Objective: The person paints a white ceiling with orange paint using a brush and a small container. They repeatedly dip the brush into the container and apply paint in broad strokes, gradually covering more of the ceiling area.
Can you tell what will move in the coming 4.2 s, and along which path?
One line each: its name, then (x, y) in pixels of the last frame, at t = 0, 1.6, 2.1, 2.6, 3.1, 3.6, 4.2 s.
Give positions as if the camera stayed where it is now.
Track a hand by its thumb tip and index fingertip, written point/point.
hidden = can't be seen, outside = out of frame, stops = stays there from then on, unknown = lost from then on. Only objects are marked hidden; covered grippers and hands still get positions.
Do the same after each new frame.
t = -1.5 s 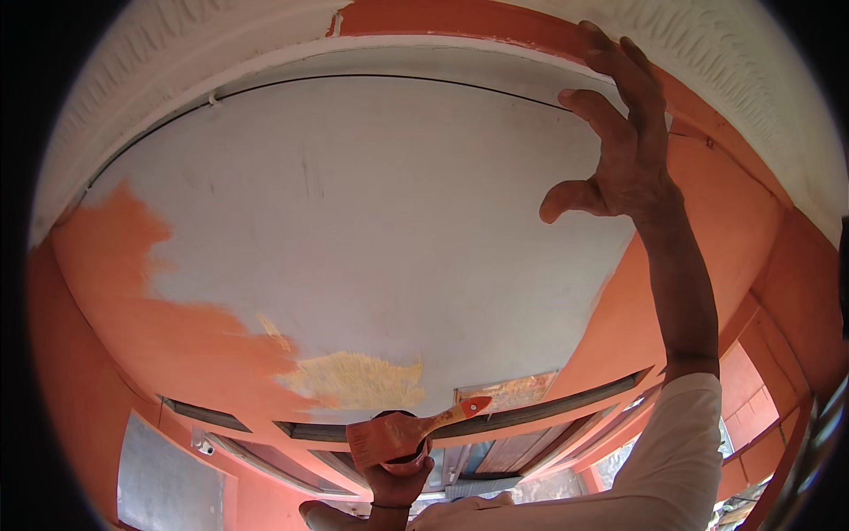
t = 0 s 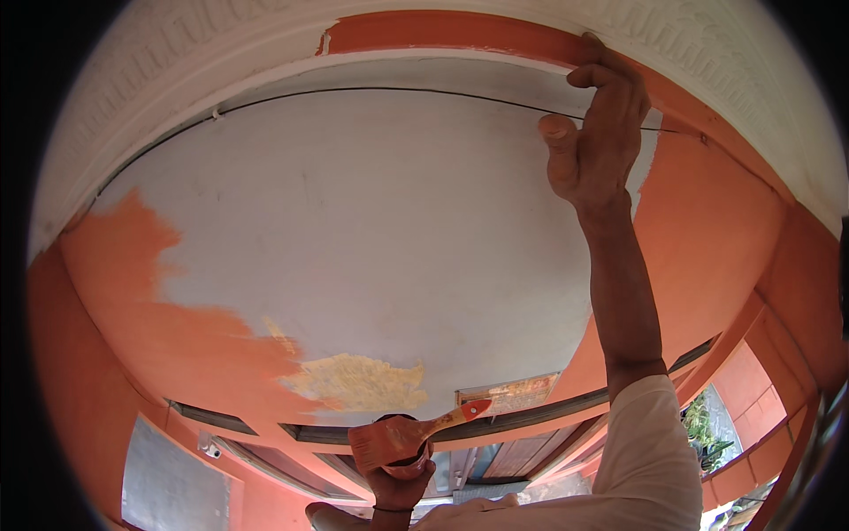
paintbrush with orange-tipped wooden handle: (417, 433) (419, 435) (408, 439) (421, 435) (461, 379) (492, 262) (334, 146)
right hand: (523, 127)/(578, 76) (534, 116)/(575, 78) (571, 371)/(525, 365) (453, 431)/(433, 420) (502, 371)/(482, 362) (530, 295)/(533, 255) (360, 166)/(366, 117)

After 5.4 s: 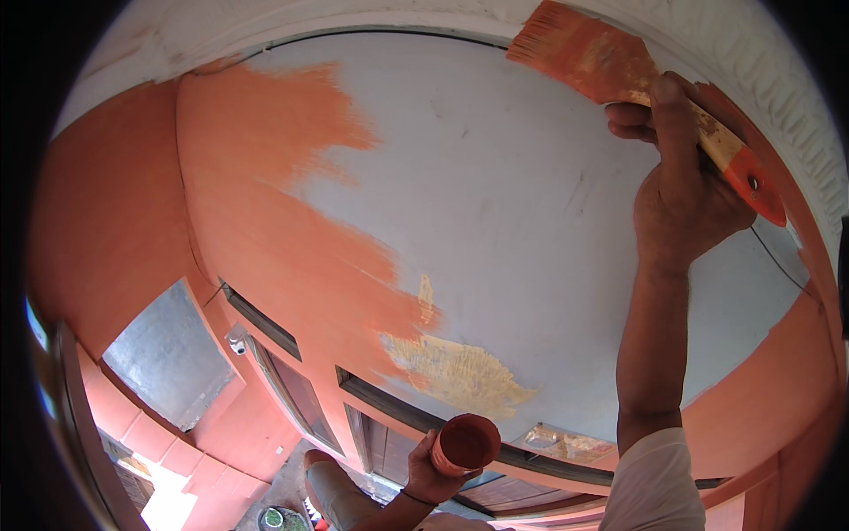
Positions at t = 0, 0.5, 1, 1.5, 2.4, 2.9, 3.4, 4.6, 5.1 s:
paintbrush with orange-tipped wooden handle: (643, 90) (669, 101) (710, 132) (750, 172) (688, 266) (650, 256) (722, 318) (695, 244) (703, 190)
small round cup of orange paint: (467, 445) (467, 446) (468, 448) (471, 450) (461, 449) (455, 449) (447, 450) (436, 451) (430, 448)
left hand: (427, 434)/(458, 422) (428, 435)/(458, 424) (432, 436)/(461, 426) (438, 437)/(465, 427) (426, 437)/(458, 429) (417, 439)/(450, 428) (416, 441)/(445, 431) (405, 441)/(437, 430) (397, 436)/(429, 426)
right hand: (674, 79)/(668, 74) (701, 97)/(695, 80) (736, 135)/(724, 117) (769, 179)/(763, 164) (700, 300)/(732, 266) (679, 291)/(700, 258) (731, 356)/(750, 334) (665, 197)/(682, 155) (671, 163)/(681, 118)

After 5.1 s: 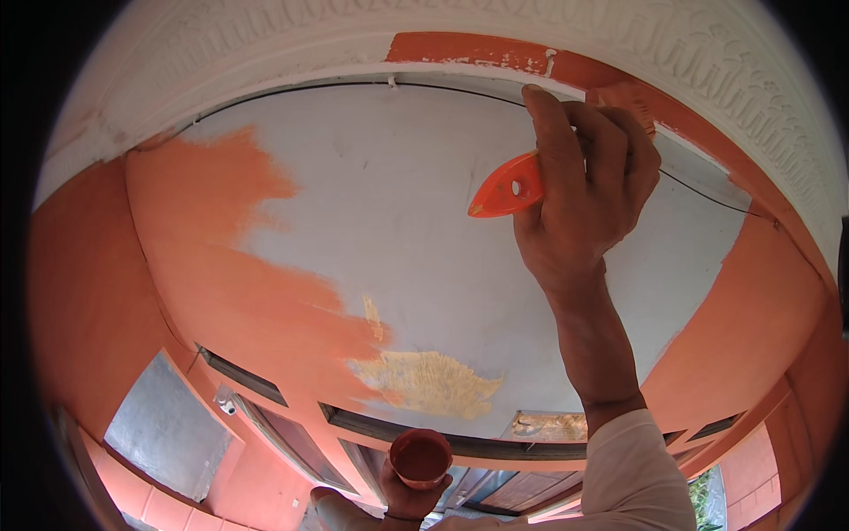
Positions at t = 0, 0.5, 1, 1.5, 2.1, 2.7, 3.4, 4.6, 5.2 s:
paintbrush with orange-tipped wooden handle: (573, 151) (528, 118) (468, 109) (400, 102) (413, 185) (497, 209) (542, 192) (480, 292) (485, 338)
small round cup of orange paint: (421, 458) (415, 459) (407, 460) (400, 460) (409, 453) (424, 461) (411, 452) (384, 482) (382, 488)
left hand: (386, 454)/(414, 438) (383, 457)/(410, 440) (374, 458)/(402, 440) (368, 459)/(395, 441) (370, 454)/(396, 435) (382, 461)/(406, 439) (372, 456)/(397, 440) (351, 486)/(373, 467) (349, 494)/(369, 473)
right hand: (537, 138)/(529, 95) (522, 128)/(490, 64) (462, 113)/(423, 69) (386, 102)/(364, 77) (421, 181)/(424, 146) (479, 234)/(473, 208) (557, 210)/(546, 202) (472, 324)/(476, 316) (482, 356)/(483, 354)

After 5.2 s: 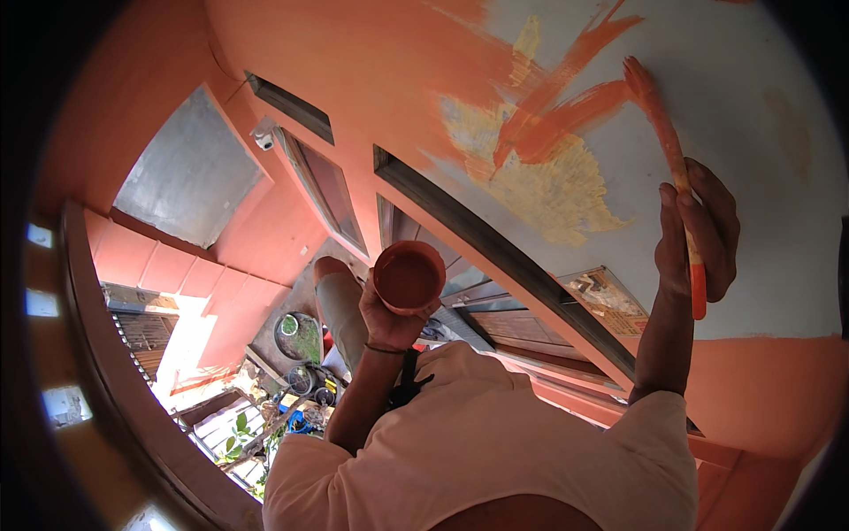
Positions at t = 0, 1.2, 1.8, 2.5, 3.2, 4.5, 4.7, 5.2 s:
paintbrush with orange-tipped wooden handle: (678, 173) (634, 202) (503, 234) (468, 222) (483, 160) (464, 247) (511, 204) (585, 182)
small round cup of orange paint: (409, 276) (415, 276) (405, 279) (406, 283) (393, 282) (381, 281) stops
left hand: (367, 271)/(402, 251) (379, 268)/(414, 248) (364, 273)/(398, 251) (354, 275)/(391, 258) (345, 276)/(379, 259) (338, 276)/(366, 259) (339, 276)/(367, 259) (342, 272)/(374, 255)
right hand: (652, 189)/(672, 191) (624, 202)/(645, 192) (503, 248)/(502, 240) (482, 221)/(468, 210) (476, 166)/(475, 161) (467, 255)/(466, 250) (511, 214)/(505, 209) (571, 178)/(575, 168)

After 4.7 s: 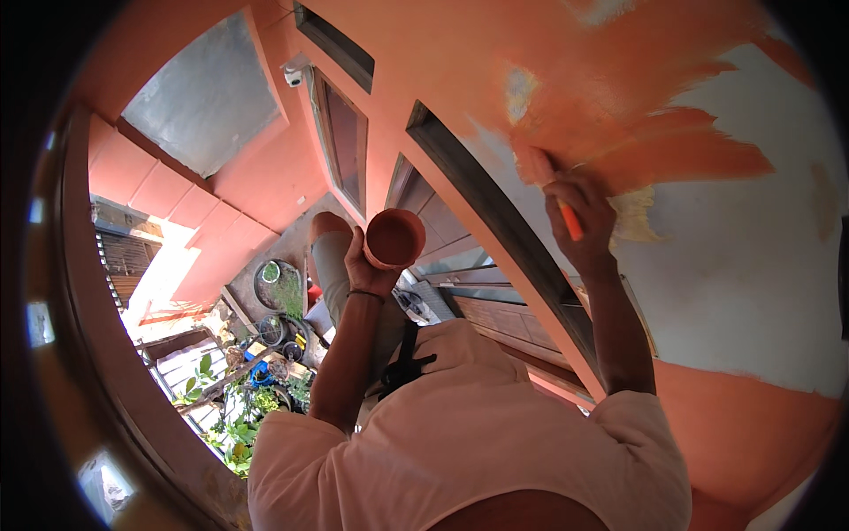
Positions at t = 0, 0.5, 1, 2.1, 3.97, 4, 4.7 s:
paintbrush with orange-tipped wooden handle: (556, 191) (638, 188) (652, 194) (608, 220) (668, 93) (709, 87) (830, 241)
small round cup of orange paint: (394, 239) (396, 236) (400, 236) (396, 239) (397, 234) (397, 234) (392, 216)
left hand: (348, 227)/(381, 215) (353, 223)/(390, 212) (357, 220)/(390, 212) (353, 221)/(388, 213) (360, 219)/(391, 210) (360, 218)/(391, 209) (362, 202)/(392, 199)
right hand: (552, 201)/(549, 194) (625, 181)/(633, 173) (642, 195)/(649, 187) (597, 225)/(614, 210) (663, 107)/(672, 92) (706, 103)/(718, 91) (817, 235)/(834, 230)

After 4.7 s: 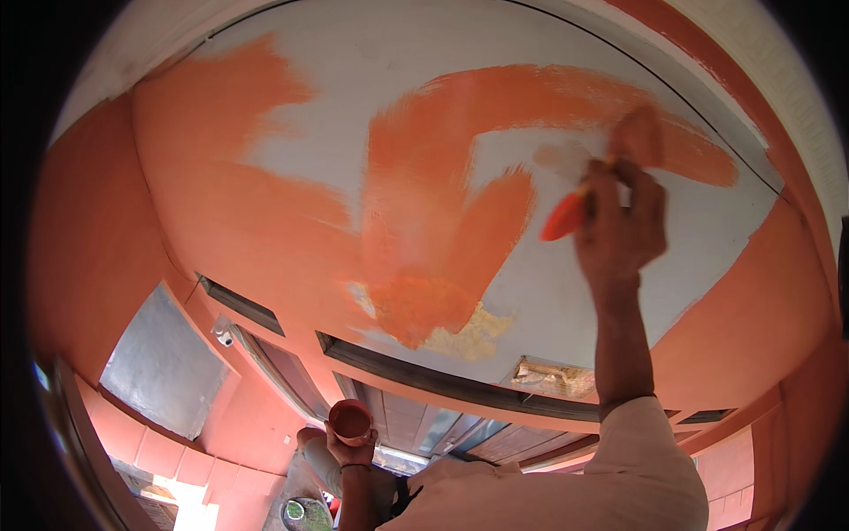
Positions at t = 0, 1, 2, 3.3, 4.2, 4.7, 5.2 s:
paintbrush with orange-tipped wooden handle: (606, 173) (665, 252) (722, 297) (469, 273) (367, 288) (404, 243) (367, 359)
small round cup of orange paint: (350, 421) (350, 416) (349, 424) (362, 422) (354, 425) (360, 431) (362, 439)
left hand: (322, 421)/(343, 408) (328, 413)/(347, 399) (325, 418)/(349, 404) (331, 416)/(353, 404) (324, 421)/(346, 408) (321, 433)/(343, 416) (324, 442)/(346, 422)
right hand: (595, 185)/(597, 164) (662, 254)/(664, 253) (714, 284)/(723, 284) (479, 263)/(476, 251) (377, 306)/(374, 296) (387, 249)/(378, 241) (369, 365)/(366, 365)

